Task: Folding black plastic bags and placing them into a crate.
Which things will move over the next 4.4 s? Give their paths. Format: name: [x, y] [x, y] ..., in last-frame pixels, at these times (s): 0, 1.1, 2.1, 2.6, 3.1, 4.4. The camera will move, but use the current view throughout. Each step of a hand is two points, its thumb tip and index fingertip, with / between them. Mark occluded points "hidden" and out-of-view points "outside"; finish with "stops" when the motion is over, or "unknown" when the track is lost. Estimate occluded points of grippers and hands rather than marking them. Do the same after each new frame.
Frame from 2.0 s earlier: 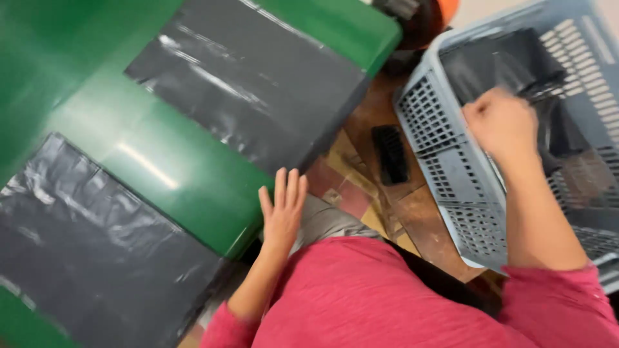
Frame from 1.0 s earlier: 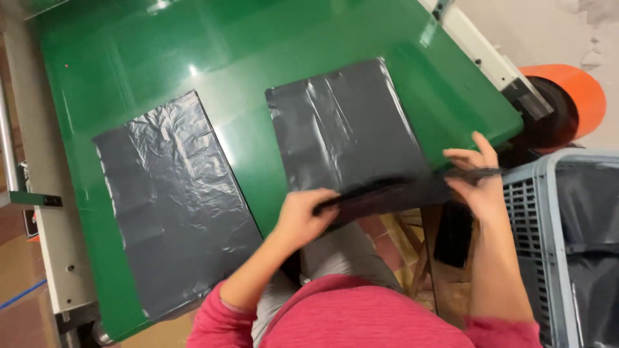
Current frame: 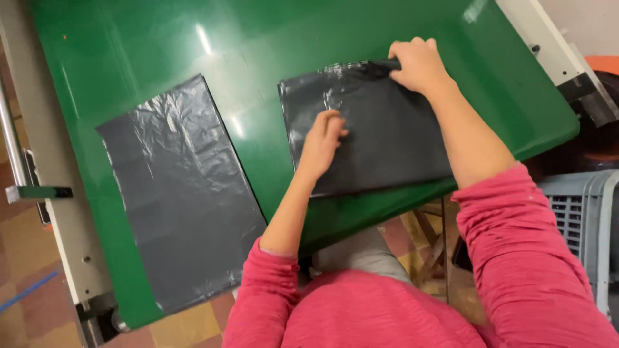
black plastic bag: [366, 130] [354, 166] [387, 149] stops
black plastic bag: [182, 193] [182, 193] [182, 193] [177, 181] [157, 247] [173, 186]
left hand: [330, 118]/[328, 111] [314, 224]/[304, 180] [324, 201]/[307, 196] [124, 279]/[133, 271] [89, 331]/[115, 307] [88, 198]/[142, 182]
right hand: [393, 78]/[395, 64] [366, 189]/[378, 159] [383, 208]/[390, 204] [251, 253]/[250, 246] [266, 258]/[250, 243] [201, 161]/[194, 155]

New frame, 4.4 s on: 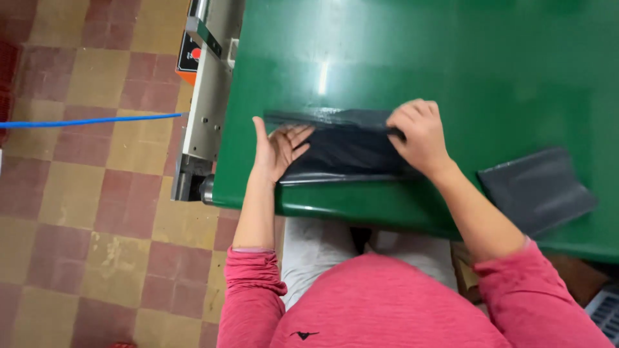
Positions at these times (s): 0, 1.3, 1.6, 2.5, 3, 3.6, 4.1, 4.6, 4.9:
black plastic bag: [537, 191] [537, 191] [613, 207] outside outside outside outside outside hidden
black plastic bag: [340, 143] [431, 212] outside outside outside outside outside outside hidden
black plastic bag: hidden hidden hidden hidden outside outside outside outside [604, 211]
left hand: [257, 118]/[302, 122] [398, 177]/[383, 170] [607, 239]/[597, 218] outside [610, 330]/outside [529, 315]/[563, 297] [556, 337]/[578, 340] [574, 174]/[557, 165] [533, 150]/[517, 144]
right hand: [387, 131]/[389, 124] [420, 206]/[417, 201] outside outside outside outside [607, 334]/[610, 315] outside outside

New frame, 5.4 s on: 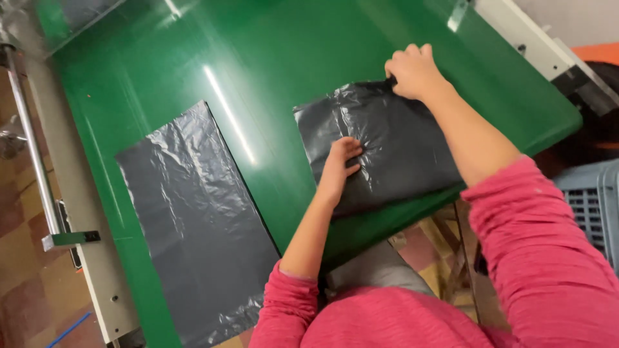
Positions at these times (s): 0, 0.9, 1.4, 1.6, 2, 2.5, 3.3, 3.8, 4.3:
black plastic bag: [379, 147] [407, 169] [392, 204] [391, 187] [392, 194] [373, 216] stops
black plastic bag: [198, 222] [198, 222] [198, 222] [198, 222] [198, 222] [198, 222] [226, 239] [228, 217] [217, 221]
left hand: [339, 141]/[345, 136] [389, 200]/[365, 158] [377, 201]/[371, 220] [355, 165]/[354, 187] [366, 183]/[345, 176] [135, 334]/[144, 328] [131, 285]/[136, 276] [154, 232]/[134, 223] [98, 252]/[147, 226]
right hand: [398, 89]/[393, 77] [410, 170]/[427, 137] [385, 251]/[371, 236] [400, 214]/[393, 203] [421, 217]/[430, 204] [253, 293]/[230, 290] [251, 212]/[251, 204] [227, 182]/[222, 163] [237, 229]/[224, 228]

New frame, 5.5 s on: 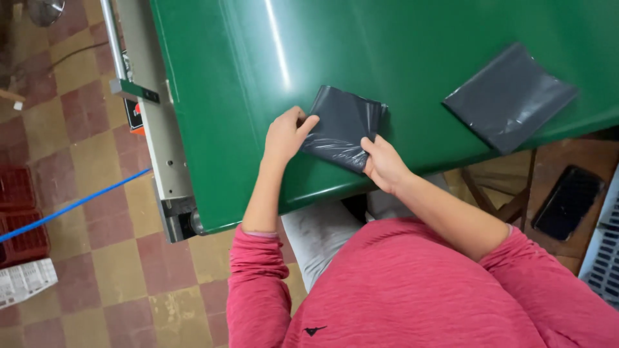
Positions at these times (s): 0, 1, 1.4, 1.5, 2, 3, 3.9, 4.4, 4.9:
black plastic bag: [510, 99] [532, 87] [505, 94] [541, 99] outside outside outside hidden hidden
black plastic bag: [343, 129] [515, 87] [490, 92] [524, 94] outside outside outside hidden hidden
black plastic bag: hidden hidden hidden hidden hidden outside [557, 98] [502, 86] [494, 79]
left hand: [315, 118]/[305, 127] [536, 58]/[517, 49] [541, 72]/[532, 60] [591, 80]/[596, 63] outside [556, 186]/[570, 162] [562, 201]/[584, 181] [445, 49]/[434, 48] [481, 59]/[464, 42]
right hand: [362, 139]/[351, 133] [576, 85]/outside [597, 87]/outside outside outside outside outside [583, 58]/[604, 35] [525, 21]/[520, 0]

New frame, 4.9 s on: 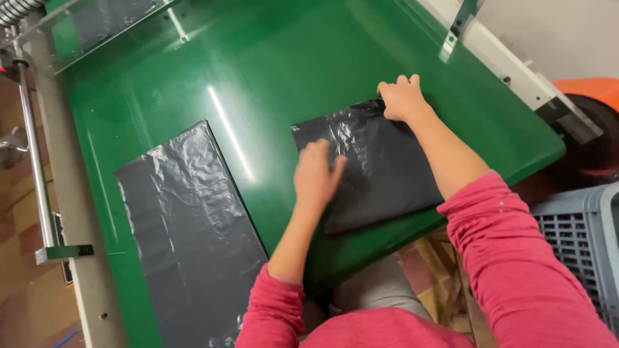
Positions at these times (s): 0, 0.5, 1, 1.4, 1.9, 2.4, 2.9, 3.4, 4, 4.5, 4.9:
black plastic bag: [369, 166] [360, 180] [394, 185] [394, 195] [395, 195] [395, 201] [392, 233] stops
black plastic bag: [192, 237] [192, 237] [192, 237] [192, 237] [192, 237] [192, 237] [165, 260] [191, 291] [219, 245] [192, 260] [164, 281]
left hand: [343, 160]/[326, 144] [271, 173]/[312, 165] [351, 189]/[343, 163] [360, 252]/[349, 211] [358, 178]/[373, 200] [360, 215]/[337, 208] outside/[155, 339] outside [130, 240]/[117, 237] [64, 281]/[133, 255] outside/[85, 346]
right hand: [388, 111]/[380, 94] [411, 158]/[402, 144] [365, 201]/[372, 164] [396, 223]/[407, 185] [406, 234]/[400, 232] [431, 240]/[436, 229] [247, 323]/[221, 320] [289, 325]/[275, 318] [224, 201]/[219, 182] [215, 256]/[204, 256] [203, 303]/[185, 299]

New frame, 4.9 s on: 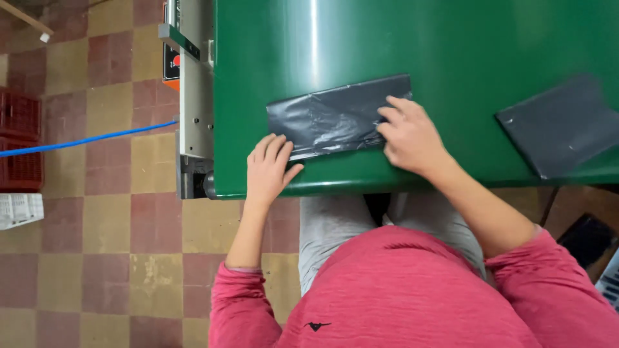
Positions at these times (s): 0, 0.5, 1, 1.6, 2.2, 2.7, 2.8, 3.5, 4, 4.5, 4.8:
black plastic bag: [561, 128] [561, 128] [561, 128] [589, 136] [605, 145] outside outside hidden hidden hidden hidden
black plastic bag: [339, 118] [378, 119] [395, 117] outside outside outside outside hidden hidden hidden hidden
left hand: [297, 159]/[281, 136] [332, 100]/[346, 125] [388, 115]/[377, 108] outside/[617, 95] outside [532, 164]/[534, 149] [523, 173]/[524, 157] [554, 219]/[561, 202] [544, 222]/[558, 200] outside outside
right hand: [386, 141]/[376, 129] [381, 162]/[378, 163] [420, 142]/[419, 139] outside outside outside outside outside outside outside outside

